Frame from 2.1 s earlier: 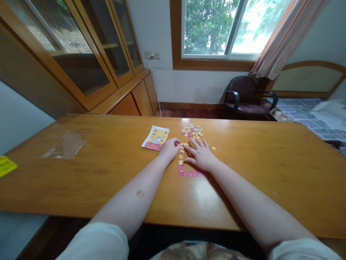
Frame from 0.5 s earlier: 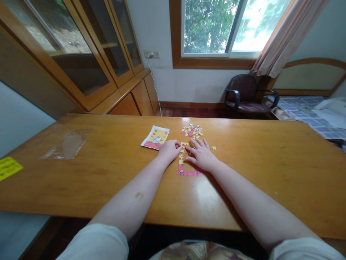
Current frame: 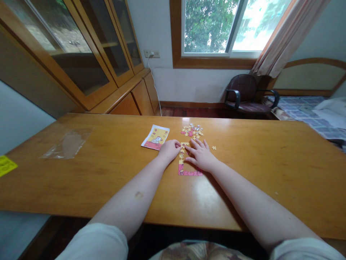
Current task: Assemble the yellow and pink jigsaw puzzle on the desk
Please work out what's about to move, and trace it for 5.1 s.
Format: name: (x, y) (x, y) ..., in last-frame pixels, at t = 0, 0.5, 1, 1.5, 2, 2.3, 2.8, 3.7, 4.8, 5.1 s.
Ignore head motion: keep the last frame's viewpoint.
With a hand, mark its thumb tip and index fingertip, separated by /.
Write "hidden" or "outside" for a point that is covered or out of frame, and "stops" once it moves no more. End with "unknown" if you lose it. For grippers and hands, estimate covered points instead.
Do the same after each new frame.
left hand: (180, 148)/(180, 147) (180, 147)/(181, 145) (180, 148)/(180, 147) (180, 146)/(180, 145) (180, 146)/(180, 146) (180, 146)/(179, 145) (180, 147)/(180, 147) (180, 146)/(182, 145) (185, 148)/(188, 148) (186, 150)/(188, 150)

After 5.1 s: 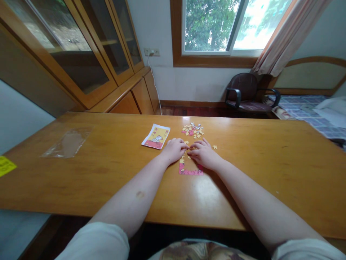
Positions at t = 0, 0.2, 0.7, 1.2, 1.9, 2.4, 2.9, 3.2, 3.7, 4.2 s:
left hand: (186, 149)/(189, 149) (186, 149)/(189, 149) (181, 143)/(183, 142) (179, 142)/(181, 142) stops
right hand: (191, 156)/(187, 155) (191, 157)/(189, 158) (198, 147)/(197, 147) (185, 144)/(186, 141) (185, 143)/(185, 142) (186, 146)/(186, 146) (186, 146)/(185, 147) (187, 143)/(186, 144) (191, 143)/(187, 144) (189, 145)/(186, 145)

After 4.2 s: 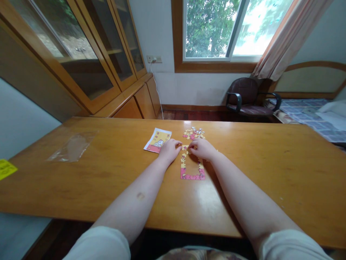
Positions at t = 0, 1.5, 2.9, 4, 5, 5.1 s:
yellow puzzle edge piece: hidden (208, 159) (208, 159) (207, 158) (196, 143) (195, 143)
left hand: (181, 147)/(182, 145) (182, 154)/(182, 155) (184, 150)/(185, 150) (183, 149)/(185, 147) (186, 150)/(189, 148) (187, 151)/(190, 148)
right hand: (190, 149)/(188, 150) (192, 153)/(192, 152) (215, 146)/(214, 145) (210, 164)/(207, 159) (196, 145)/(197, 143) (195, 146)/(194, 143)

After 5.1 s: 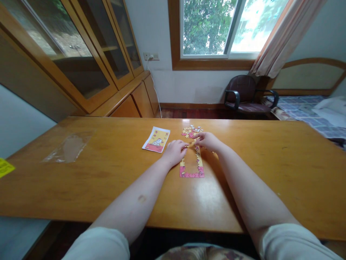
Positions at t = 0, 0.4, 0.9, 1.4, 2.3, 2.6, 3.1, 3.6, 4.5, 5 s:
right hand: (194, 144)/(193, 141) (193, 144)/(194, 144) (193, 146)/(194, 146) (193, 146)/(193, 147) (196, 147)/(199, 146) (197, 145)/(200, 145) (197, 145)/(200, 145) (197, 146)/(200, 145) (208, 145)/(211, 143) (208, 145)/(211, 143)

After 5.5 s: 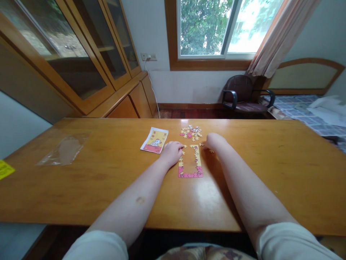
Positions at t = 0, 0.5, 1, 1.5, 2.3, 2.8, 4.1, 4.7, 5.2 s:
yellow puzzle edge piece: (212, 151) (212, 151) (212, 151) (212, 151) (212, 151) (212, 151) (192, 139) (188, 143) (187, 145)
yellow puzzle piece: (198, 145) (191, 142) (187, 146) (186, 146) (186, 155) stops

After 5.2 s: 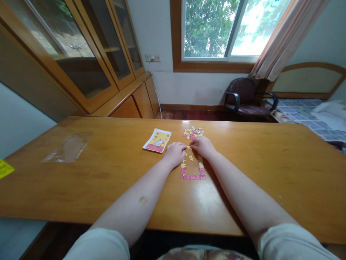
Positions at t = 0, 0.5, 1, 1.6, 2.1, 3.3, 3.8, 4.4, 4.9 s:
left hand: (184, 150)/(188, 149) (184, 150)/(188, 149) (184, 150)/(188, 149) (180, 148)/(184, 147) (182, 149)/(185, 147) (185, 155)/(186, 154) (183, 153)/(183, 154) stops
right hand: (191, 146)/(190, 145) (197, 146)/(195, 148) (196, 148)/(193, 150) (199, 142)/(195, 143) (206, 147)/(201, 147) (196, 159)/(193, 160) (194, 159)/(193, 159) (190, 164)/(187, 157) (190, 164)/(187, 157)

